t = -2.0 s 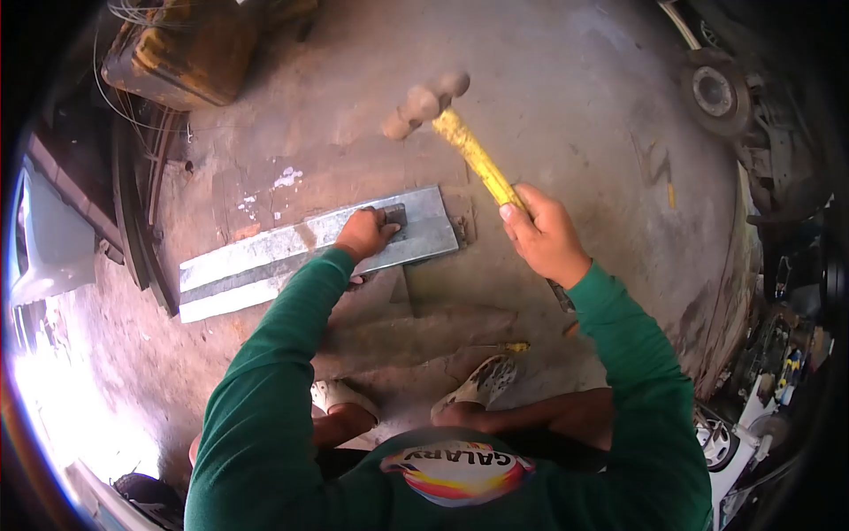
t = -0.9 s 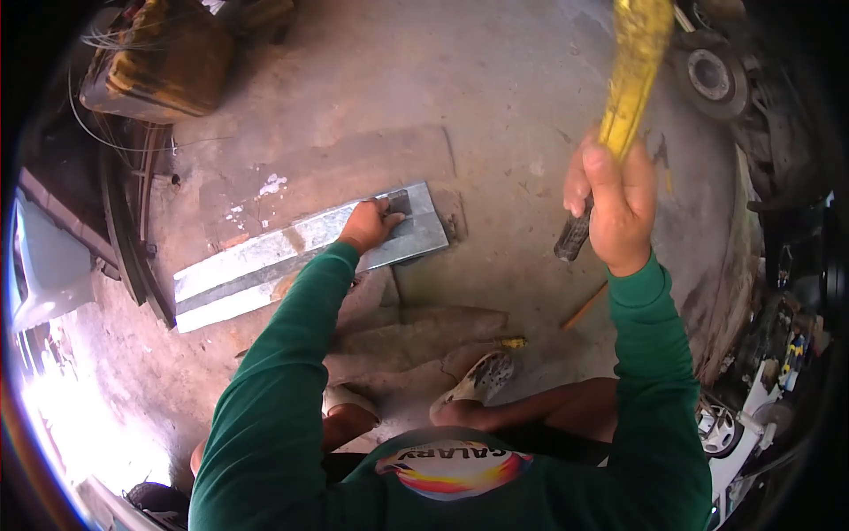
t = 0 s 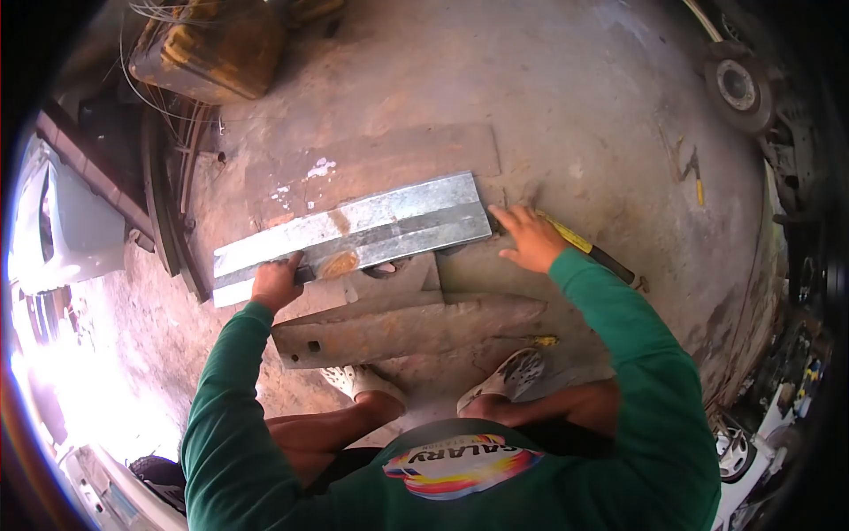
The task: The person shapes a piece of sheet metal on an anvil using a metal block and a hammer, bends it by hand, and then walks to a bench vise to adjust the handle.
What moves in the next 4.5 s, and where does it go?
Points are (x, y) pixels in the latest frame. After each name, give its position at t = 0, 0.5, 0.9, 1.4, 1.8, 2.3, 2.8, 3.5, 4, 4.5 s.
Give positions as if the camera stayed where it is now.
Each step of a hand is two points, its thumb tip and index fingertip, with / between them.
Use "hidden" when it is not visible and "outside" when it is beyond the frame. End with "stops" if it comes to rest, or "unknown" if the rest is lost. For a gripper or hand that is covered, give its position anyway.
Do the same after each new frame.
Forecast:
yellow-handled ball-peen hammer: (573, 238) (573, 238) (573, 238) (573, 238) (573, 238) (551, 226) (555, 214) (508, 168) (530, 181) (629, 95)
long galvanized sheet metal strip: (352, 238) (340, 215) (342, 216) (343, 223) (350, 222) (343, 221) (341, 224) (341, 224) (346, 224) (349, 224)
small dark metal block: (302, 273) (296, 237) (305, 248) (302, 245) (352, 201) (392, 201) (412, 197) (412, 192) (428, 191) (450, 189)
left hand: (301, 289)/(299, 253) (285, 247)/(290, 229) (298, 261)/(298, 235) (304, 264)/(299, 239) (359, 206)/(358, 195) (396, 209)/(396, 196) (416, 206)/(413, 197) (415, 202)/(410, 194) (433, 200)/(426, 193) (451, 198)/(445, 191)
right hand: (508, 244)/(500, 205) (481, 231)/(472, 203) (478, 228)/(468, 200) (471, 232)/(467, 203) (470, 238)/(463, 208) (540, 231)/(552, 203) (565, 243)/(573, 241) (523, 204)/(532, 221) (518, 194)/(520, 194) (610, 134)/(599, 163)

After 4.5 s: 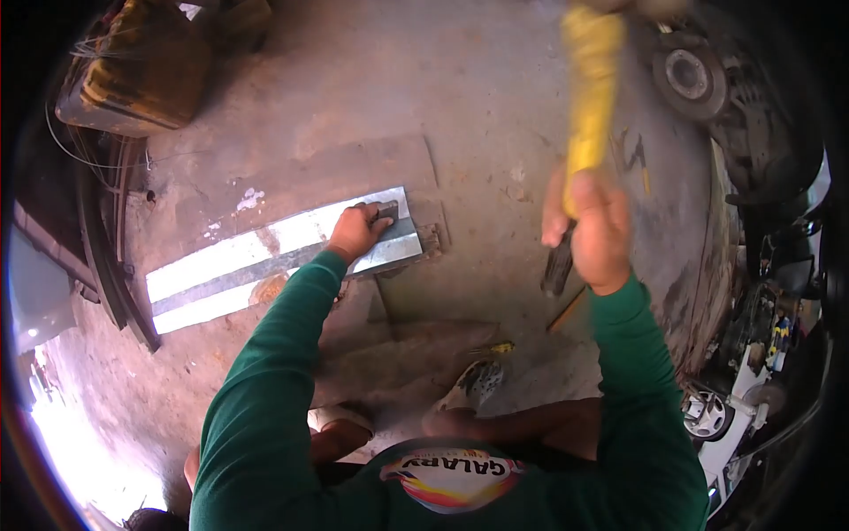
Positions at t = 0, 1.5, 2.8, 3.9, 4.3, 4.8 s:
yellow-handled ball-peen hammer: (590, 113) (514, 273) hidden hidden hidden hidden
long galvanized sheet metal strip: (285, 259) (275, 254) (308, 257) (309, 254) (315, 251) (318, 252)
small dark metal block: (386, 211) (158, 296) (209, 304) (208, 295) (214, 297) (219, 304)
left hand: (388, 221)/(381, 213) (166, 298)/(167, 289) (208, 304)/(213, 301) (208, 295)/(213, 295) (214, 299)/(220, 294) (219, 307)/(223, 302)
right hand: (569, 165)/(554, 196) (525, 304)/(539, 287) (448, 244)/(464, 230) (463, 245)/(481, 225) (463, 248)/(482, 226) unknown

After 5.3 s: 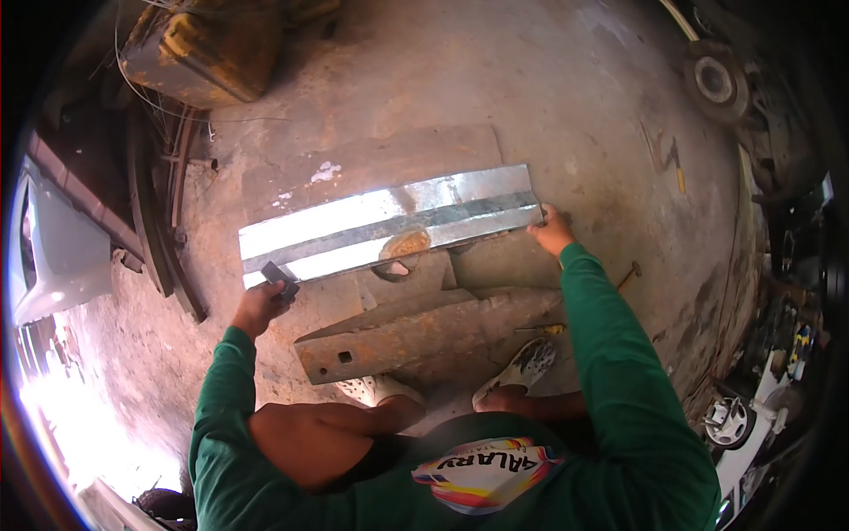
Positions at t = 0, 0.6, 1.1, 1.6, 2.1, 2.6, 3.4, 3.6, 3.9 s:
yellow-handled ball-peen hammer: hidden (559, 262) (555, 189) (431, 194) (518, 54) (493, 146) (500, 129) (607, 69) (503, 159)
small dark metal block: (279, 277) (366, 206) (371, 212) (369, 206) (389, 207) (390, 206) (418, 200) (420, 199) (412, 199)
left hand: (281, 284)/(286, 285) (368, 213)/(365, 204) (371, 220)/(368, 210) (372, 222)/(371, 211) (394, 216)/(379, 216) (396, 215)/(380, 215) (421, 209)/(406, 208) (426, 210)/(408, 209) (415, 211)/(400, 207)
right hand: (528, 226)/(545, 204) (560, 287)/(569, 276) (563, 218)/(564, 231) (446, 211)/(461, 213) (524, 95)/(506, 123) (506, 167)/(515, 187) (512, 153)/(518, 177) (564, 110)/(545, 136) (512, 181)/(521, 201)

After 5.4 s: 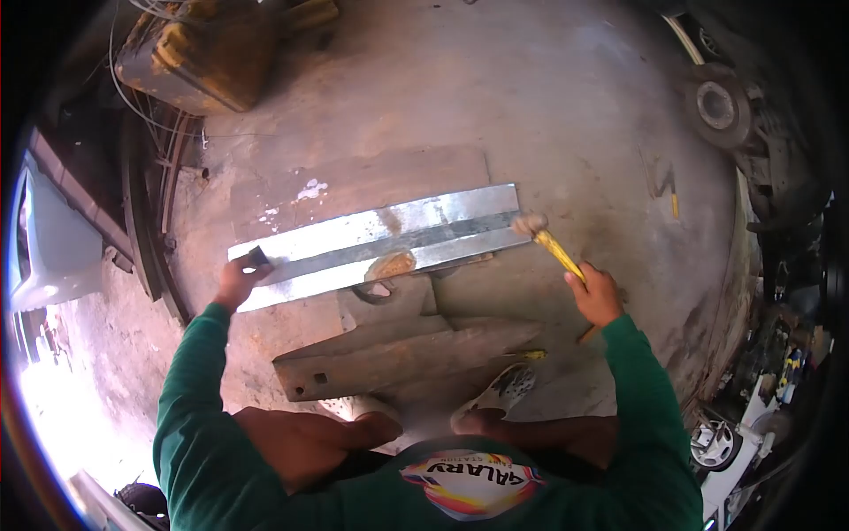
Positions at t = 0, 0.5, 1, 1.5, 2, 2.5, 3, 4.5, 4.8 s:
yellow-handled ball-peen hammer: (560, 255) (561, 313) (561, 318) (561, 318) (558, 304) (565, 291) (399, 155) (419, 201) (468, 145)
long galvanized sheet metal strip: (379, 246) (384, 245) (408, 239) (426, 235) (427, 235) (427, 235) (422, 235) (432, 235) (432, 236)
small dark metal block: (255, 259) (235, 280) (268, 269) (294, 264) (281, 241) (319, 240) (329, 242) (366, 232) (386, 229)
left hand: (265, 269)/(265, 262) (237, 280)/(240, 282) (275, 271)/(277, 271) (297, 267)/(295, 270) (287, 254)/(285, 249) (321, 248)/(318, 236) (331, 250)/(330, 240) (370, 244)/(362, 237) (392, 240)/(380, 234)
right hand: (567, 275)/(579, 281) (570, 322)/(586, 304) (551, 228)/(558, 227) (550, 231)/(562, 219) (548, 307)/(564, 285) (571, 304)/(580, 305) (382, 202)/(382, 209) (422, 215)/(439, 228) (485, 149)/(456, 199)

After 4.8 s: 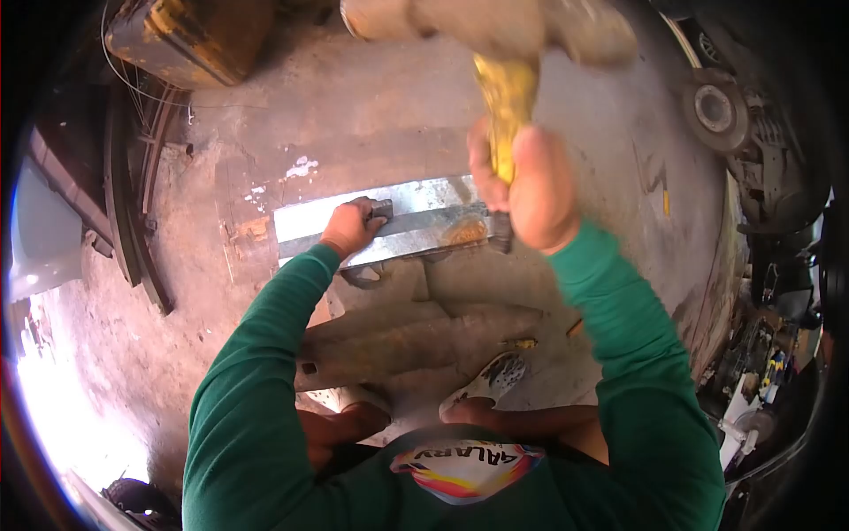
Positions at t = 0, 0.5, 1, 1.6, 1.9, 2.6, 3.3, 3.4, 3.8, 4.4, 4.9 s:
yellow-handled ball-peen hammer: (505, 113) (543, 126) (513, 158) (529, 161) (497, 207) (547, 323) (545, 325) (553, 334) (544, 325) stops
long galvanized sheet metal strip: (424, 219) (426, 218) (434, 216) (432, 217) (439, 221) (431, 219) (479, 210) (479, 210) (478, 212) stops
small dark metal block: (379, 210) (395, 205) (410, 205) (431, 204) (439, 203) (269, 232) (352, 227) (341, 218) (305, 207) (331, 209) (334, 210)
left hand: (385, 221)/(372, 215) (396, 218)/(385, 210) (412, 216)/(399, 207) (430, 216)/(419, 207) (441, 215)/(428, 207) (275, 239)/(275, 235) (354, 240)/(341, 240) (343, 231)/(331, 226) (314, 217)/(310, 207) (337, 216)/(331, 206) (337, 219)/(337, 210)
right hand: (520, 119)/(480, 173) (537, 126)/(519, 180) (519, 169)/(520, 204) (530, 171)/(528, 206) (498, 206)/(501, 224) (542, 327)/(556, 316) (542, 328)/(558, 316) (544, 323)/(558, 313) (555, 224)/(551, 233) (549, 228)/(545, 230) (543, 247)/(544, 250)

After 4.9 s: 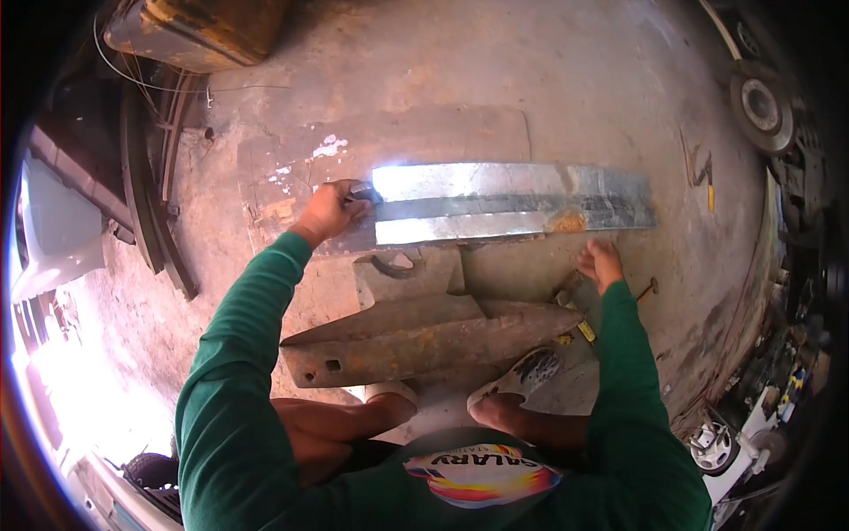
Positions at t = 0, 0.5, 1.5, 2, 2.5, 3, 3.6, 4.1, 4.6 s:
yellow-handled ball-peen hammer: (585, 328) (598, 303) (466, 142) (462, 181) (479, 176) (509, 180) (594, 306) (642, 260) (642, 260)
long galvanized sheet metal strip: (517, 203) (517, 203) (507, 193) (520, 188) (511, 195) (522, 198) (536, 197) (558, 192) (610, 173)
small dark metal block: (363, 194) (364, 198) (375, 194) (382, 194) (402, 199) (420, 199) (331, 206) (330, 220) hidden
left hand: (367, 204)/(367, 194) (370, 207)/(375, 195) (376, 202)/(375, 189) (386, 209)/(384, 196) (404, 204)/(397, 194) (418, 207)/(413, 193) (361, 232)/(343, 205) (412, 243)/(419, 216) (430, 151)/(429, 147)
right hand: (588, 240)/(588, 242) (607, 317)/(616, 307) (477, 166)/(494, 184) (474, 209)/(492, 217) (491, 195)/(507, 201) (514, 204)/(529, 208) (610, 318)/(611, 307) (636, 322)/(640, 294) (610, 276)/(606, 262)

